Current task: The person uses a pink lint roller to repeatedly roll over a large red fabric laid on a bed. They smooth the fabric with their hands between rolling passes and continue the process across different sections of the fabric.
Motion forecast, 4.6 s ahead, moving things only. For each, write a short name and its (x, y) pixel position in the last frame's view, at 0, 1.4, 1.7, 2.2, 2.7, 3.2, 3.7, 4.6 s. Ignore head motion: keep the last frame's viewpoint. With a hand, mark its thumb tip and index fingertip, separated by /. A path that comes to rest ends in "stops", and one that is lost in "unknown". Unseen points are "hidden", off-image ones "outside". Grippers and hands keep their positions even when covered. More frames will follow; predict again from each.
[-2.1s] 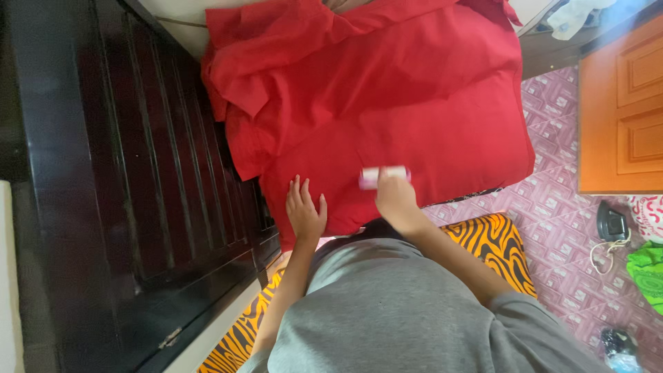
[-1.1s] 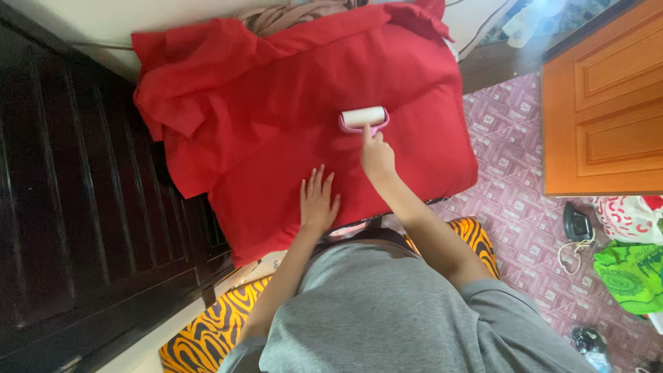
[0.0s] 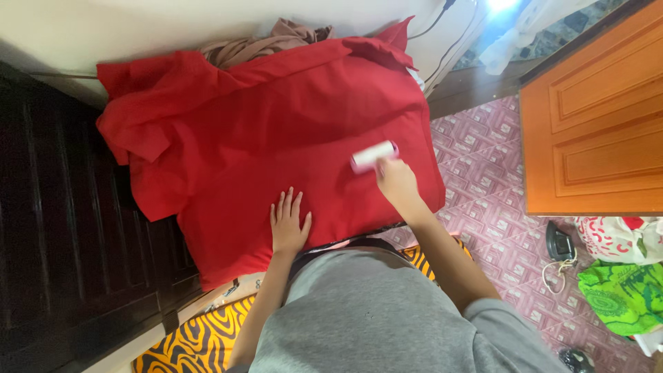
pink lint roller: (375, 159) (413, 114) (419, 160) (418, 117) (445, 204) (443, 203) (355, 215) (336, 223)
left hand: (310, 214)/(299, 192) (303, 215)/(294, 196) (296, 215)/(287, 198) (290, 219)/(280, 202) (287, 216)/(278, 202) (282, 218)/(271, 204) (277, 218)/(265, 203) (201, 260)/(192, 261)
right hand: (378, 166)/(381, 166) (421, 123)/(424, 120) (432, 168)/(432, 166) (427, 123)/(428, 123) (461, 214)/(464, 186) (455, 212)/(459, 196) (373, 215)/(375, 208) (353, 221)/(360, 218)

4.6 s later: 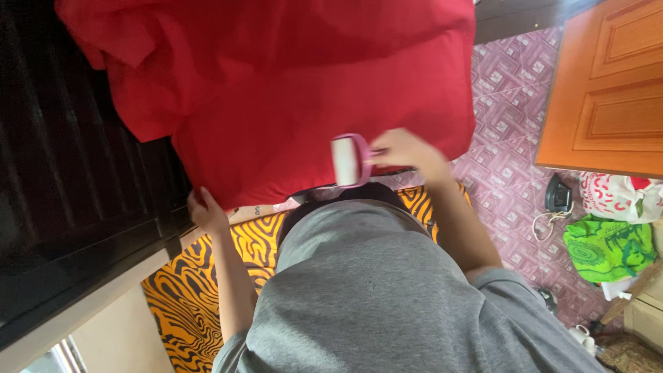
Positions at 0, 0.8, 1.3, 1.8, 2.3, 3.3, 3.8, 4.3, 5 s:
pink lint roller: (351, 161) (372, 150) (294, 161) (331, 161) (298, 82) (234, 127) (338, 107) (245, 126) (361, 135)
left hand: (202, 187)/(193, 188) (232, 185)/(205, 172) (267, 150)/(261, 135) (279, 153)/(263, 130) (266, 150)/(252, 132) (201, 104)/(171, 93) (261, 151)/(248, 129) (240, 151)/(220, 128) (251, 151)/(243, 131)
right hand: (370, 160)/(377, 158) (393, 156)/(398, 155) (308, 162)/(324, 167) (346, 173)/(354, 149) (308, 112)/(307, 82) (246, 124)/(256, 121) (351, 104)/(358, 103) (264, 123)/(271, 123) (376, 134)/(381, 132)

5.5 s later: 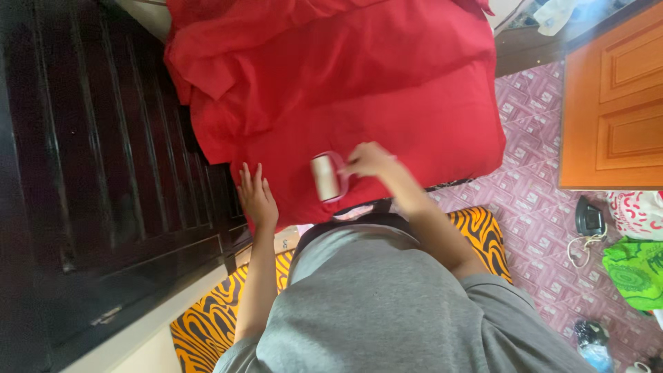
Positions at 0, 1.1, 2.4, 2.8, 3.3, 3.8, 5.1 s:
pink lint roller: (330, 176) (373, 170) (421, 105) (440, 149) (451, 83) (484, 146) (430, 181)
left hand: (266, 181)/(259, 165) (336, 168)/(326, 148) (326, 171)/(312, 154) (319, 170)/(307, 155) (318, 172)/(306, 157) stops
right hand: (342, 173)/(355, 173) (370, 183)/(370, 179) (423, 131)/(426, 112) (439, 167)/(444, 155) (452, 111)/(457, 90) (493, 167)/(495, 148) (447, 187)/(450, 180)

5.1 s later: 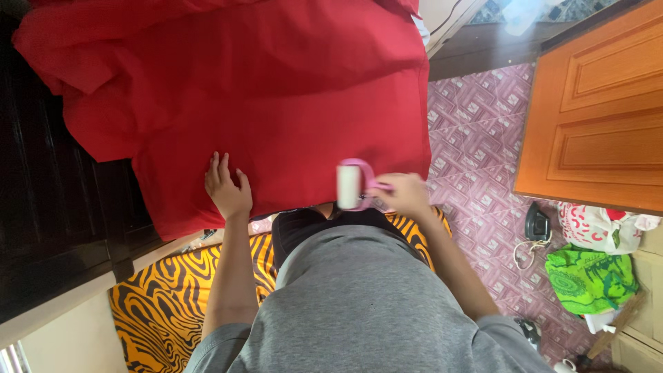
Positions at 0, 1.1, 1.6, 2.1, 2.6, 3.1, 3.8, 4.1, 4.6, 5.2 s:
pink lint roller: (355, 185) (351, 169) (316, 149) (379, 117) (297, 134) (403, 115) (281, 165) (360, 158) (224, 194) (190, 172)
left hand: (236, 171)/(226, 154) (236, 172)/(226, 157) (235, 175)/(225, 159) (234, 177)/(224, 160) (233, 177)/(223, 160) (232, 177)/(222, 159) (228, 177)/(222, 162) (226, 180)/(218, 165) (168, 211)/(147, 206) (168, 205)/(156, 188)
right hand: (370, 194)/(376, 186) (368, 170)/(368, 164) (330, 149)/(335, 145) (394, 116)/(400, 113) (316, 132)/(318, 130) (419, 112)/(421, 114) (296, 164)/(303, 164) (374, 159)/(379, 159) (238, 193)/(251, 189) (208, 207)/(199, 175)

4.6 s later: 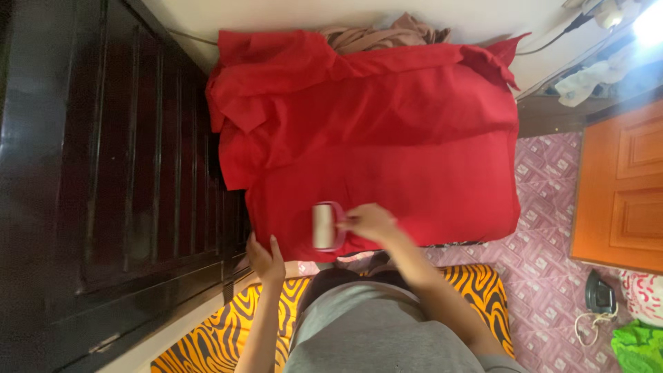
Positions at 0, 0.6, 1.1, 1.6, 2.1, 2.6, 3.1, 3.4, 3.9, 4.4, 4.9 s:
pink lint roller: (328, 226) (299, 203) (313, 238) (322, 172) (342, 205) (350, 230) (366, 162) (388, 231) (406, 157) (438, 178) (457, 220)
left hand: (272, 236)/(253, 230) (273, 231)/(265, 214) (272, 230)/(265, 213) (274, 233)/(266, 215) (273, 233)/(264, 216) (280, 234)/(270, 218) (331, 221)/(326, 198) (336, 216)/(330, 194) (377, 209)/(373, 185) (368, 208)/(363, 189) (356, 210)/(354, 194)
right hand: (343, 226)/(351, 224) (309, 237)/(306, 206) (316, 266)/(321, 238) (324, 201)/(329, 178) (339, 224)/(344, 214) (346, 250)/(353, 232) (367, 193)/(377, 167) (387, 241)/(389, 231) (407, 184)/(414, 162) (438, 200)/(446, 183) (457, 233)/(463, 218)

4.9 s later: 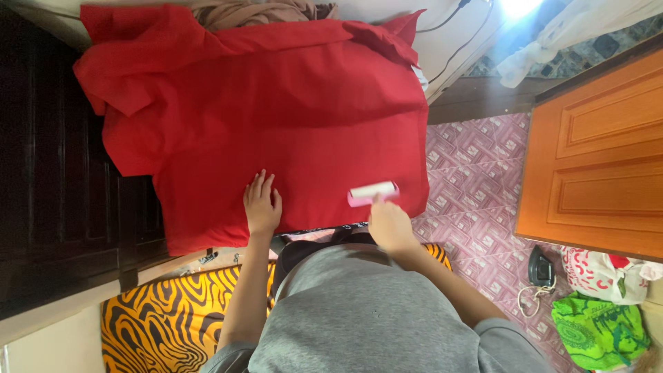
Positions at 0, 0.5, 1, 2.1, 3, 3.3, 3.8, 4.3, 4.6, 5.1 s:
pink lint roller: (374, 196) (381, 123) (407, 144) (397, 114) (329, 195) (274, 206) (379, 184) (213, 222) (271, 190) (291, 172)
left hand: (274, 191)/(271, 175) (266, 191)/(261, 177) (262, 192)/(258, 179) (256, 195)/(253, 182) (259, 194)/(261, 178) (240, 201)/(233, 186) (221, 225)/(200, 208) (213, 227)/(196, 211) (211, 231)/(202, 215) (190, 166)/(160, 151)
right hand: (374, 209)/(379, 193) (381, 149)/(389, 128) (412, 152)/(417, 154) (403, 131)/(409, 115) (339, 194)/(351, 192) (283, 202)/(295, 199) (386, 184)/(398, 182) (223, 218)/(239, 209) (283, 190)/(294, 183) (304, 169)/(308, 169)

